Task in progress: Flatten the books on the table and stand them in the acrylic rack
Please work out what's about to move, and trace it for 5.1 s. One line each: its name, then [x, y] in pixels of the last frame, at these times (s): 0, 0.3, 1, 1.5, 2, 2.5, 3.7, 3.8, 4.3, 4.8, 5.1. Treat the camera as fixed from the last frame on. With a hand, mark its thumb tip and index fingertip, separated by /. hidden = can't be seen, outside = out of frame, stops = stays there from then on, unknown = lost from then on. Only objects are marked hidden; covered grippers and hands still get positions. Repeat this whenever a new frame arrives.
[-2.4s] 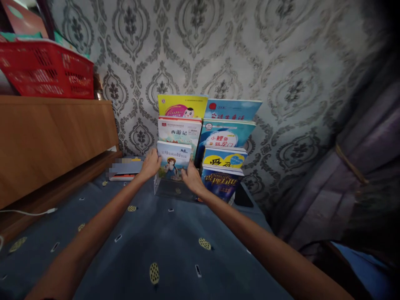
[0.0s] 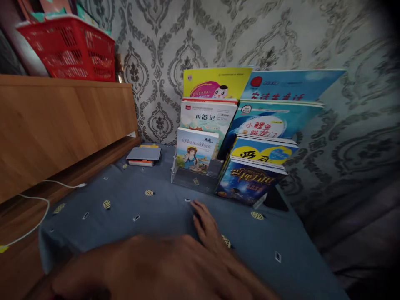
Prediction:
thin gray-blue notebook: [144, 153] [145, 153] [140, 157] [141, 177] [167, 211] [205, 238] [226, 250] stops
right hand: [194, 216]/[189, 204] [194, 218]/[188, 206] [193, 219]/[185, 211] [193, 218]/[186, 210] [196, 214]/[189, 206] [228, 230]/[219, 221] [240, 241]/[225, 230] [234, 243]/[220, 231] [204, 243]/[192, 232] [207, 247]/[203, 223] [222, 253]/[218, 228]

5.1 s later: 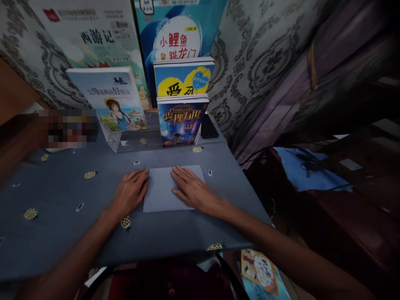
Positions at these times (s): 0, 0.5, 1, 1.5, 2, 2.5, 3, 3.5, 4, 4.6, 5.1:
left hand: [146, 182]/[151, 176] [147, 182]/[151, 176] [149, 182]/[153, 176] [158, 184]/[163, 174] [178, 182]/[183, 172] [188, 182]/[193, 172] [188, 182]/[193, 173] [196, 199]/[209, 198] [198, 184]/[207, 180] [199, 183]/[203, 178] [184, 189]/[190, 183]
right hand: [172, 191]/[167, 174] [191, 183]/[186, 169] [193, 182]/[187, 168] [192, 182]/[188, 168] [193, 182]/[187, 168] [196, 180]/[190, 166] [202, 176]/[193, 166] [207, 175]/[195, 166] [208, 176]/[195, 165] [206, 173]/[196, 165] [204, 174]/[195, 168]

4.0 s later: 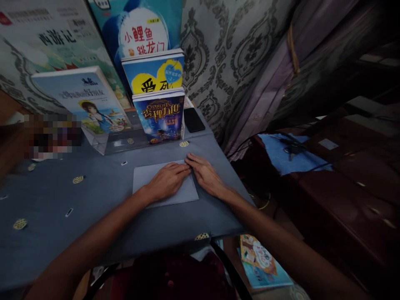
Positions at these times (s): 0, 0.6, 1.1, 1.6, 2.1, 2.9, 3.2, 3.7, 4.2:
left hand: [184, 177]/[193, 173] [185, 177]/[189, 172] [170, 184]/[177, 178] [135, 184]/[142, 176] [128, 222]/[138, 210] [132, 212]/[140, 199] [132, 212]/[140, 199] [132, 212]/[140, 199] [146, 219]/[155, 205]
right hand: [194, 169]/[181, 160] [191, 166]/[182, 159] [189, 168]/[181, 163] [188, 169]/[181, 164] [172, 184]/[166, 180] [137, 192]/[127, 185] [138, 196]/[131, 185] [156, 195]/[149, 179] [175, 170]/[165, 165]

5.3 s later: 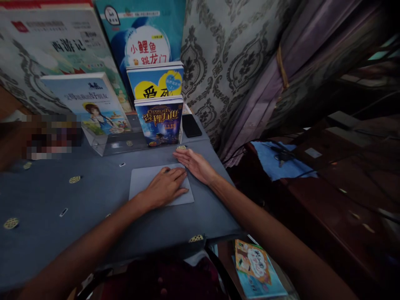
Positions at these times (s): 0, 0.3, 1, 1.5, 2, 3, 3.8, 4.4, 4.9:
thin gray-blue notebook: [160, 185] [160, 185] [160, 185] [161, 180] [159, 170] [159, 186] stops
left hand: [189, 190]/[188, 175] [185, 186]/[186, 172] [169, 214]/[172, 187] [160, 197]/[161, 198] [141, 164]/[139, 177] [141, 174]/[146, 166] [142, 173]/[147, 167] [144, 173]/[148, 164] [164, 170]/[169, 161]
right hand: [188, 148]/[176, 151] [187, 150]/[177, 152] [181, 157]/[172, 158] [183, 155]/[173, 157] [179, 161]/[172, 158] [145, 183]/[140, 169] [157, 180]/[156, 160] [170, 171]/[166, 158] [176, 166]/[169, 151]

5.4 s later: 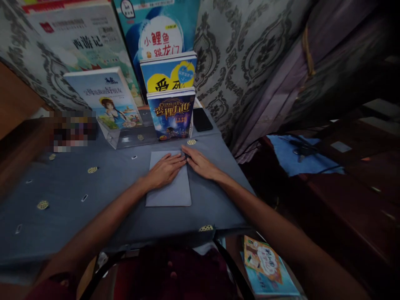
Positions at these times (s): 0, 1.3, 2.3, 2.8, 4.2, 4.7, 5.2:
thin gray-blue notebook: [168, 177] [168, 177] [168, 177] [168, 177] [168, 177] [147, 177] [146, 174]
left hand: [178, 169]/[187, 163] [164, 177]/[175, 168] [151, 161]/[160, 156] [151, 162]/[160, 156] [152, 161]/[160, 156] [158, 161]/[159, 156] [168, 179]/[165, 174]
right hand: [187, 159]/[179, 147] [184, 163]/[177, 153] [149, 201]/[142, 188] [150, 235]/[138, 213] [174, 165]/[173, 153] [179, 159]/[171, 154] [179, 157]/[172, 153]

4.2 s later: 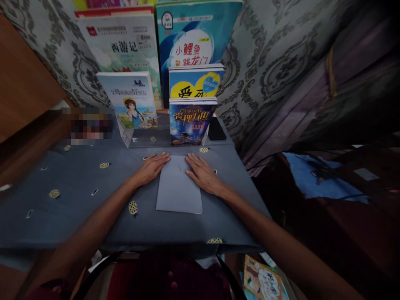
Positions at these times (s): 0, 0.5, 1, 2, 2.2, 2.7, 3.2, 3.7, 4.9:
thin gray-blue notebook: [180, 182] [157, 179] [156, 176] [157, 176] [156, 175] [164, 179] stops
left hand: [164, 164]/[171, 159] [170, 164]/[171, 159] [178, 183]/[175, 178] [178, 182]/[175, 181] [178, 181]/[176, 178] [173, 183]/[174, 172] [177, 202]/[178, 193] [177, 203]/[179, 195] [150, 171]/[153, 163]
right hand: [185, 170]/[184, 158] [192, 165]/[183, 158] [193, 163]/[185, 158] [189, 171]/[180, 169] [187, 172]/[178, 172] [175, 164]/[169, 159] [175, 173]/[169, 165] [179, 195]/[174, 176] [156, 187]/[150, 167]

